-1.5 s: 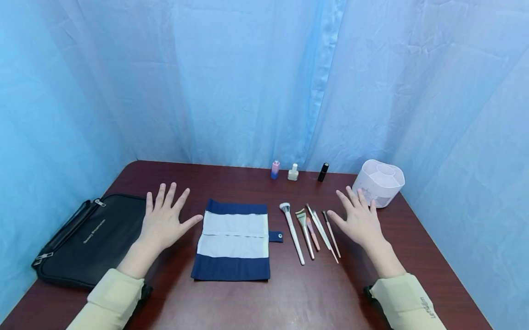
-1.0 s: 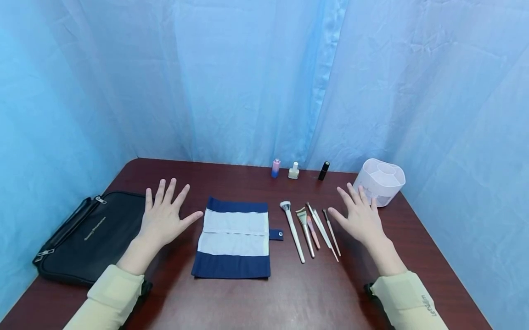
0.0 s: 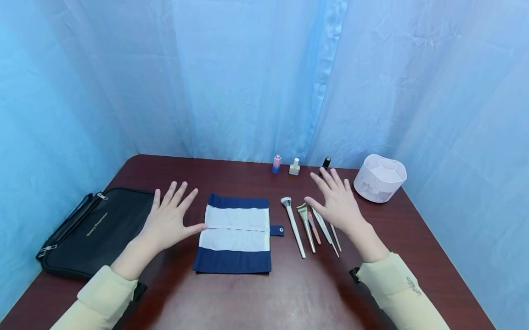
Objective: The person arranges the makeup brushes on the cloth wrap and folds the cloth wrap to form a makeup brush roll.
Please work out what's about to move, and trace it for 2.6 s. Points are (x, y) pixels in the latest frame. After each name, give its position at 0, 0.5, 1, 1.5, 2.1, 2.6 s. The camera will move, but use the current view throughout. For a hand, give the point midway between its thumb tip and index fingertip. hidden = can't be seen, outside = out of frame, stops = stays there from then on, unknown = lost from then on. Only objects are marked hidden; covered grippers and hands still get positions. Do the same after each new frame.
large white fluffy makeup brush: (294, 226) (294, 226) (294, 226) (295, 228) (291, 222) (278, 200)
left hand: (207, 207) (211, 231) (209, 238) (207, 237) unknown
right hand: (315, 186) (290, 200) (289, 206) (285, 208) (281, 198) (278, 175)

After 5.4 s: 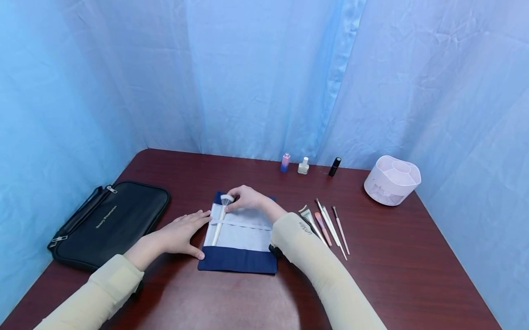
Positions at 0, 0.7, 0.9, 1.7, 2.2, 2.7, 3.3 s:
wide gold makeup brush: (316, 228) (316, 228) (316, 228) (317, 232) (318, 232) (309, 225) (296, 193)
right hand: (230, 206) (250, 194) (265, 193) (310, 209) (308, 217) (298, 208) (293, 177)

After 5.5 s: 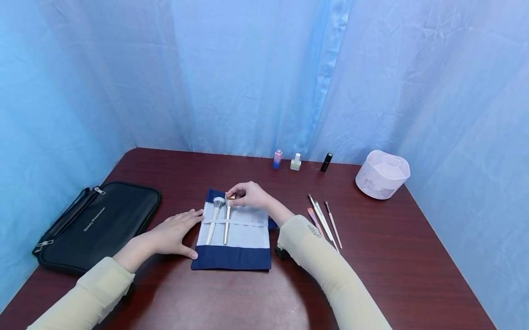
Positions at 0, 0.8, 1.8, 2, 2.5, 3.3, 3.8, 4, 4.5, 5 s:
small pink makeup brush: (316, 222) (316, 222) (316, 222) (316, 222) (318, 226) (308, 210) (280, 193) (268, 188) (242, 192) (241, 201)
right hand: (233, 200) (234, 210) (298, 202) (310, 209) (310, 220) (300, 205) (274, 187) (264, 180) (245, 181) (246, 188)

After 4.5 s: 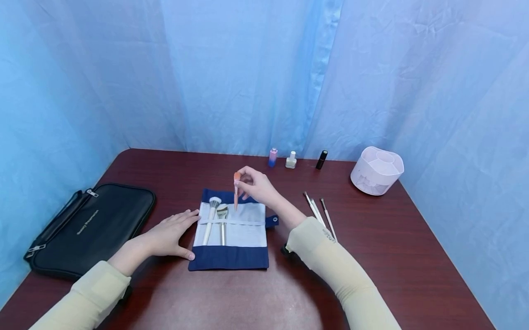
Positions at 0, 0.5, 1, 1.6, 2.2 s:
small pink makeup brush: (236, 192) (236, 200) (234, 213) (233, 228) (233, 229)
right hand: (240, 180) (241, 187) (239, 201) (238, 216) (247, 199)

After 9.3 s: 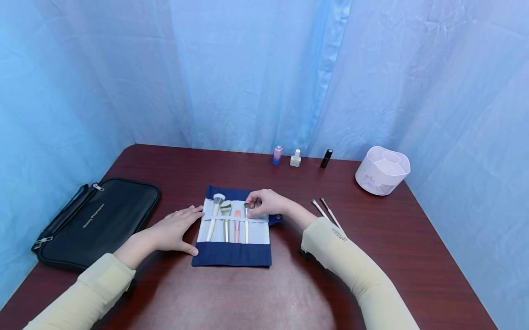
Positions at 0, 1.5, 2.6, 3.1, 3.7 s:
thin cream brush with pale tip: (327, 219) (327, 219) (330, 224) (323, 217) (303, 194)
right hand: (252, 210) (320, 203) (322, 210) (312, 202) (296, 178)

